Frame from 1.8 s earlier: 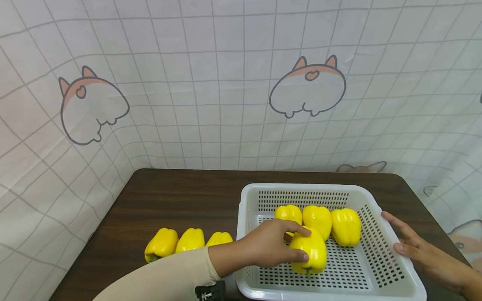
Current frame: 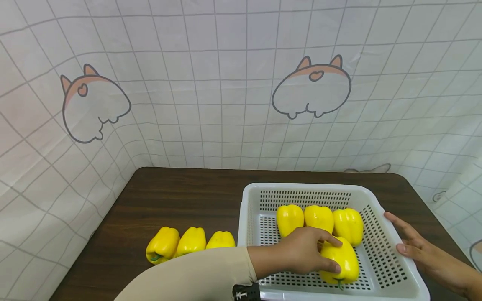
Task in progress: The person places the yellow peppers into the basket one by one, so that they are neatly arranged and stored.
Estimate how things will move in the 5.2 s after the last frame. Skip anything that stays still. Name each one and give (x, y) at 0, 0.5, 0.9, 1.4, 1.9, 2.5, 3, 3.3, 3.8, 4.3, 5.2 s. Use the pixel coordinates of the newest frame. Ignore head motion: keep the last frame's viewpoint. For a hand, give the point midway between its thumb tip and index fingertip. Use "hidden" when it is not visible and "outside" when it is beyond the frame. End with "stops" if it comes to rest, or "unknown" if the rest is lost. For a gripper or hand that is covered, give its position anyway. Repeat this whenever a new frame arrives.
yellow bell pepper: (340, 261) (348, 264) (354, 267) (358, 267) (362, 268) (366, 268) (370, 270) (370, 270) (368, 268) stops
left hand: (336, 254) (343, 257) (349, 258) (353, 260) (357, 260) (361, 261) (365, 261) (365, 261) (361, 258) (350, 251) (301, 221)

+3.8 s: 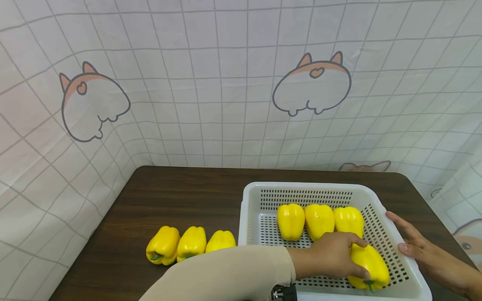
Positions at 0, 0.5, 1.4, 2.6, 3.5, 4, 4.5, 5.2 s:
left hand: (363, 257) (352, 251) (302, 220) (236, 213) (200, 217) (185, 221) (172, 225) (169, 232)

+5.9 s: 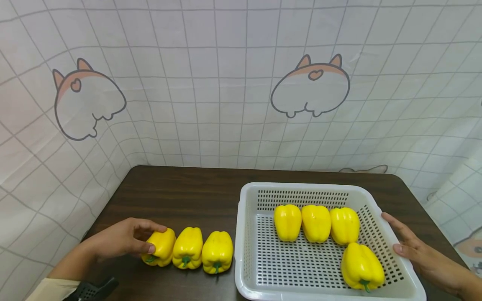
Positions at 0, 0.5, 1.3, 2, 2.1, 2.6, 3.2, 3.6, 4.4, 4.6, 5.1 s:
yellow bell pepper: (159, 247) (158, 242) (169, 224) (190, 220) (194, 220) (213, 221) (237, 229) (251, 234) (273, 241) (278, 243) (289, 249)
left hand: (164, 235) (160, 229) (168, 216) (186, 212) (190, 212) (209, 212) (232, 218) (246, 223) (269, 231) (274, 232) (286, 238)

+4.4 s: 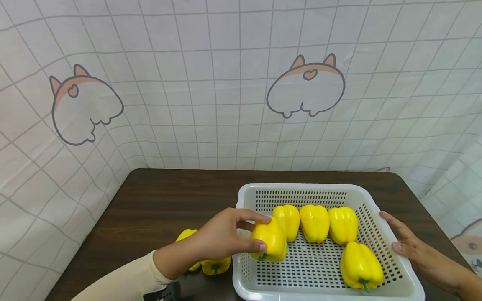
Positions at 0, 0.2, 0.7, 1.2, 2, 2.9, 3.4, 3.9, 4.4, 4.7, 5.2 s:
yellow bell pepper: (269, 239) (274, 241) (285, 247) (294, 252) (309, 259) (321, 263) (322, 264) (328, 267) stops
left hand: (267, 230) (272, 232) (284, 238) (294, 243) (309, 249) (322, 254) (323, 256) (329, 258) stops

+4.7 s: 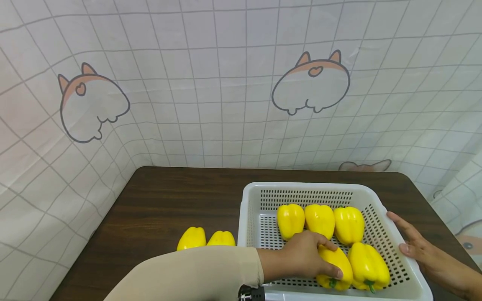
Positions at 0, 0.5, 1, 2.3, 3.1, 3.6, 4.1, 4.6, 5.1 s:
left hand: (335, 259) (335, 258) (334, 255) (311, 239) (277, 230) (253, 223) (232, 220) (215, 218) (202, 217)

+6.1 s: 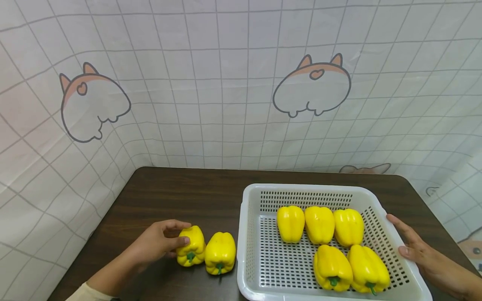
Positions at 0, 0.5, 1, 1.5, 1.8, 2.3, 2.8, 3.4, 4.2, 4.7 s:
yellow bell pepper: (191, 246) (192, 246) (191, 237) (196, 230) (202, 226) (214, 224) (230, 226) (251, 234) (278, 245) (286, 252)
left hand: (193, 230) (193, 232) (191, 225) (196, 219) (201, 216) (212, 215) (227, 217) (249, 222) (275, 235) (284, 241)

